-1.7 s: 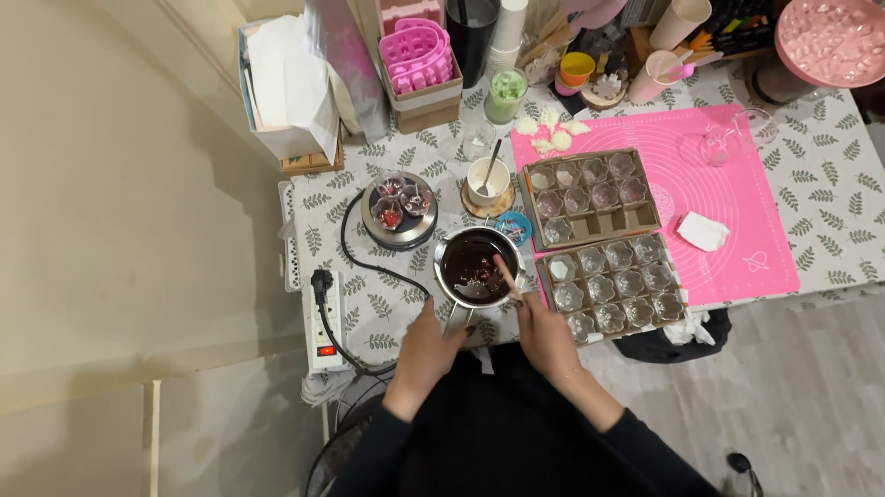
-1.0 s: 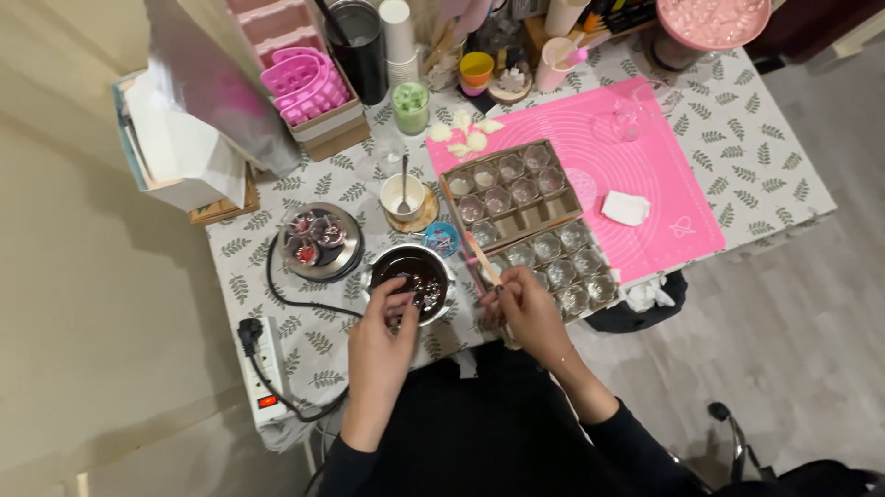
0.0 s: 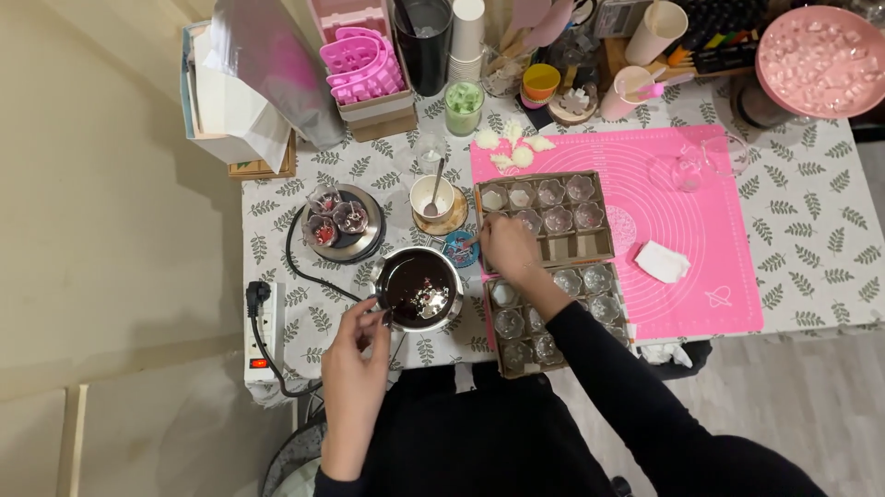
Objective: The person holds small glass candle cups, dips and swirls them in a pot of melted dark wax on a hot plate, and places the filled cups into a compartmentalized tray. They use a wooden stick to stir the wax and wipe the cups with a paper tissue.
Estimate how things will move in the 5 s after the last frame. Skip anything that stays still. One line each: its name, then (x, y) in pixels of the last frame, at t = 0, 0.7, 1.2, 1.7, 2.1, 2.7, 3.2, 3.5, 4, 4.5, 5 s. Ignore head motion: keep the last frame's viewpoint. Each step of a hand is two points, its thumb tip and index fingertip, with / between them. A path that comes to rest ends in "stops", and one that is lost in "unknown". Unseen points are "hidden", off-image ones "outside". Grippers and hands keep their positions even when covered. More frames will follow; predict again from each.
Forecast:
wooden stirring stick: (472, 239) (494, 226) stops
white paper tissue: (662, 262) (665, 254) (568, 299) (562, 287) (559, 299) (679, 246) (698, 252) stops
left hand: (380, 326)/(369, 301) (428, 295)/(417, 266) (556, 280)/(557, 279) (538, 285)/(539, 267) (542, 290)/(535, 303) (397, 293)/(360, 273) (350, 271)/(303, 242) (347, 253)/(298, 214) (345, 240)/(299, 199) (347, 240)/(302, 199) (351, 240)/(307, 200)
right hand: (485, 229)/(488, 229) (668, 264)/(679, 248) (582, 302)/(574, 297) (580, 284)/(562, 272) (569, 292)/(560, 291) (700, 248)/(699, 240) (529, 243)/(531, 220) (361, 224)/(348, 210) (350, 219)/(343, 214) stops

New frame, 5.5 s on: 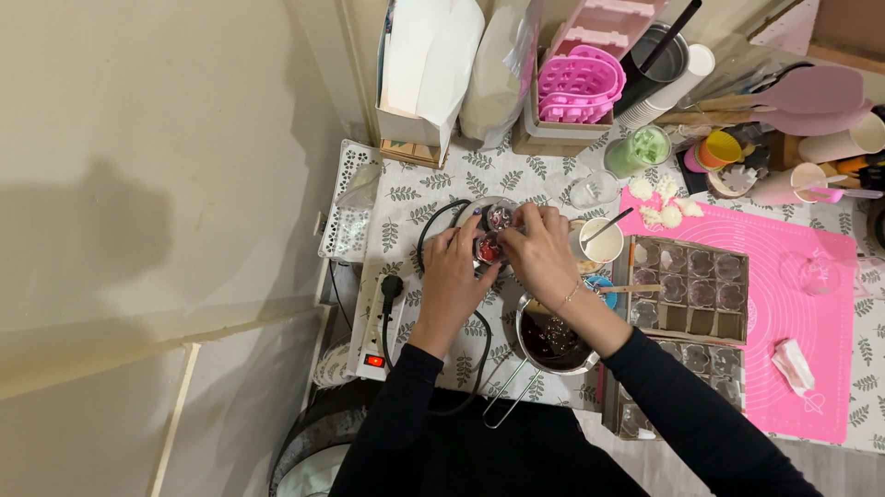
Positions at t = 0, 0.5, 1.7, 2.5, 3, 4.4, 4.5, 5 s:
left hand: (498, 267)/(475, 215) (497, 269)/(475, 216) (483, 293)/(454, 239) (501, 298)/(468, 242) (494, 292)/(461, 241) (517, 291)/(464, 225) (508, 297)/(458, 236) (515, 300)/(469, 235)
right hand: (506, 250)/(504, 240) (506, 247)/(505, 236) (664, 296)/(666, 290) (616, 303)/(618, 292) (625, 290)/(650, 264) (615, 251)/(618, 239) (649, 267)/(655, 257) (613, 291)/(612, 286)

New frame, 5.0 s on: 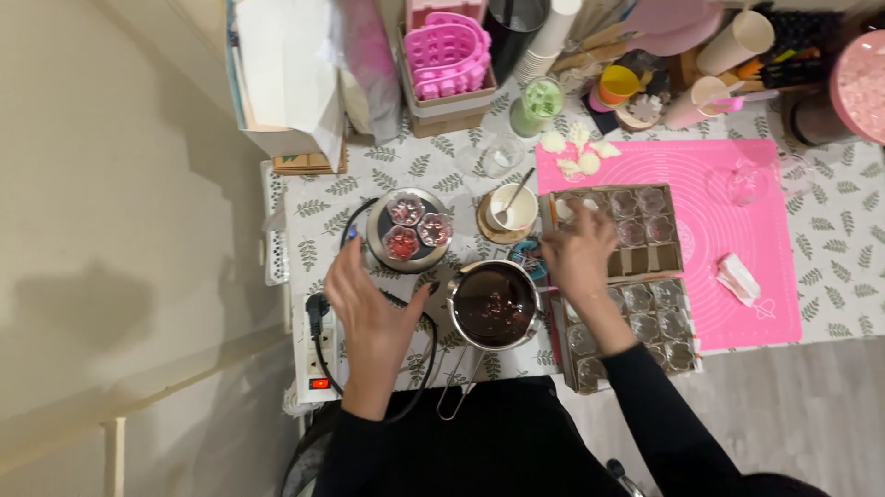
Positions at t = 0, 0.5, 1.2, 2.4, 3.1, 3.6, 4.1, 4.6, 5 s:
thin toothpick: hidden hidden hidden hidden hidden hidden hidden (412, 227) (443, 211)
left hand: (429, 290)/(357, 238) (423, 265)/(357, 216) (414, 265)/(341, 217) (416, 268)/(344, 216) (418, 269)/(345, 219) (416, 267)/(346, 217) (417, 268)/(348, 219) (418, 279)/(350, 228) (420, 286)/(341, 264)
right hand: (543, 249)/(541, 244) (400, 213)/(392, 203) (411, 212)/(408, 206) (416, 209)/(413, 203) (414, 205)/(412, 197) (416, 210)/(411, 202) (420, 207)/(415, 199) (426, 233)/(420, 220) (465, 213)/(462, 202)

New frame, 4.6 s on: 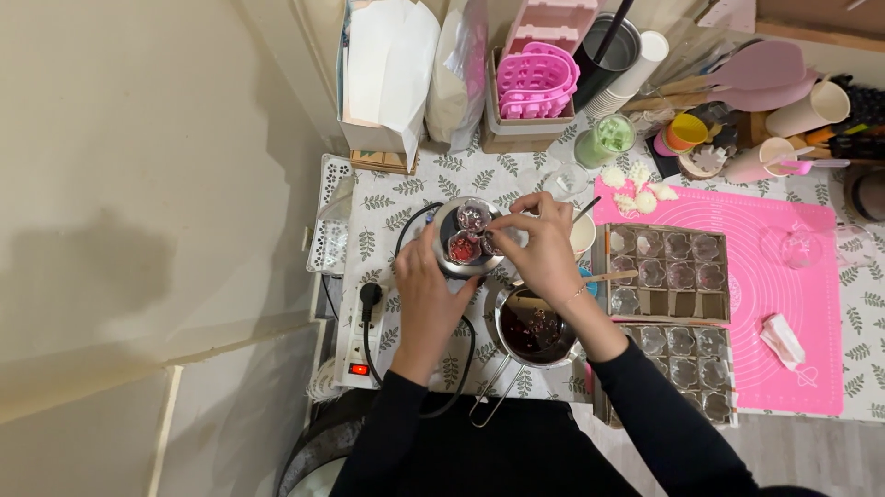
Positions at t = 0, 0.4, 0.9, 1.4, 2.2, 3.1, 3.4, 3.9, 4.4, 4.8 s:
thin toothpick: (484, 232) (519, 222) (543, 235) (549, 247) hidden hidden hidden hidden hidden hidden
left hand: (479, 283)/(429, 224) (472, 292)/(406, 257) (480, 308)/(474, 288) (468, 299)/(467, 301) (455, 307)/(465, 312) (451, 318)/(457, 305) (446, 319)/(451, 303) (443, 317)/(447, 302) (443, 315)/(445, 300) (441, 316)/(441, 300)
right hand: (496, 240)/(493, 227) (539, 227)/(538, 216) (565, 241)/(564, 231) (567, 251)/(569, 243) (477, 251)/(475, 242) (477, 255)/(474, 249) (483, 252)/(481, 249) (483, 247)/(481, 240) (482, 220)/(485, 212) (479, 220)/(480, 215)

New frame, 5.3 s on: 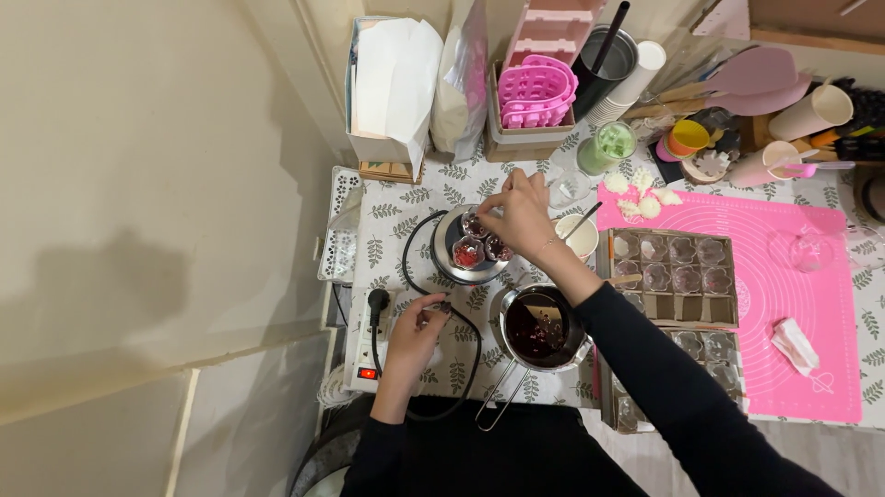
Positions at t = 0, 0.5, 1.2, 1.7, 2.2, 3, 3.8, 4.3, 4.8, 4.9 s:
metal melting pot with wire handle: (545, 327) (545, 327) (545, 327) (545, 327) (545, 327) (524, 321) (522, 324) (506, 349) (480, 361) (483, 361)
left hand: (444, 314)/(444, 298) (436, 315)/(435, 296) (443, 296)/(442, 275) (432, 297)/(424, 273) (463, 347)/(460, 321) (515, 389)/(503, 389) (530, 387)/(524, 408) (522, 428)/(517, 456) (504, 440)/(505, 469) (506, 439)/(508, 468)
right hand: (483, 221)/(481, 216) (516, 211)/(515, 203) (576, 297)/(577, 290) (614, 275)/(624, 252) (627, 338)/(631, 322) (664, 358)/(663, 337) (776, 368)/(786, 350) (543, 359)/(554, 316) (522, 349)/(544, 297) (518, 349)/(543, 298)

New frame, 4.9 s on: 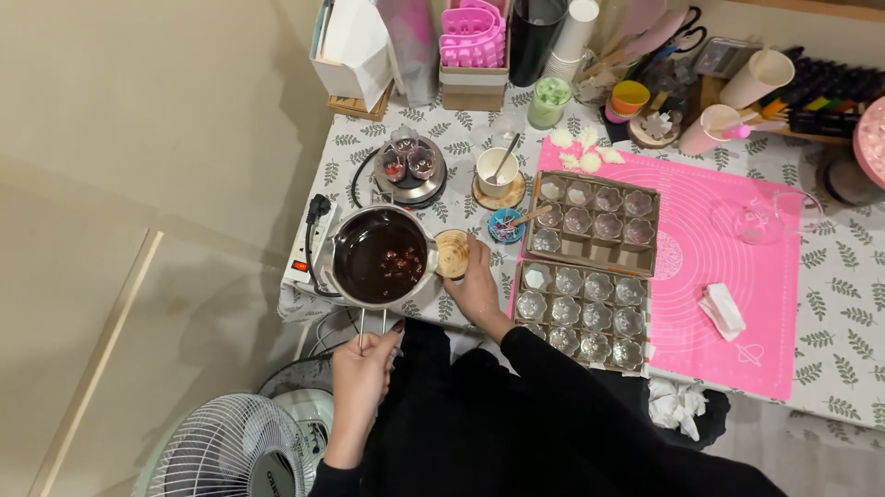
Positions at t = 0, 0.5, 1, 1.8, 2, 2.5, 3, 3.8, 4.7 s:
metal melting pot with wire handle: (380, 255) (419, 250) (447, 256) (472, 252) stops
white paper tissue: (722, 312) (722, 312) (727, 309) (554, 292) (502, 284) (501, 274) (488, 284) (487, 280) (501, 283)
left hand: (393, 331)/(389, 355) (426, 318)/(417, 337) (442, 318)/(434, 334) (534, 305)/(533, 264) (500, 275)/(512, 269) (489, 282)/(470, 240) (475, 273)/(487, 267) (468, 287)/(482, 281) (483, 285)/(505, 289)
right hand: (443, 278)/(472, 233) (491, 334)/(486, 308) (718, 327)/(730, 313) (566, 309)/(565, 303) (505, 300)/(501, 296) (506, 290)/(497, 275) (494, 290)/(498, 287) (497, 291)/(494, 281) (506, 294)/(498, 287)

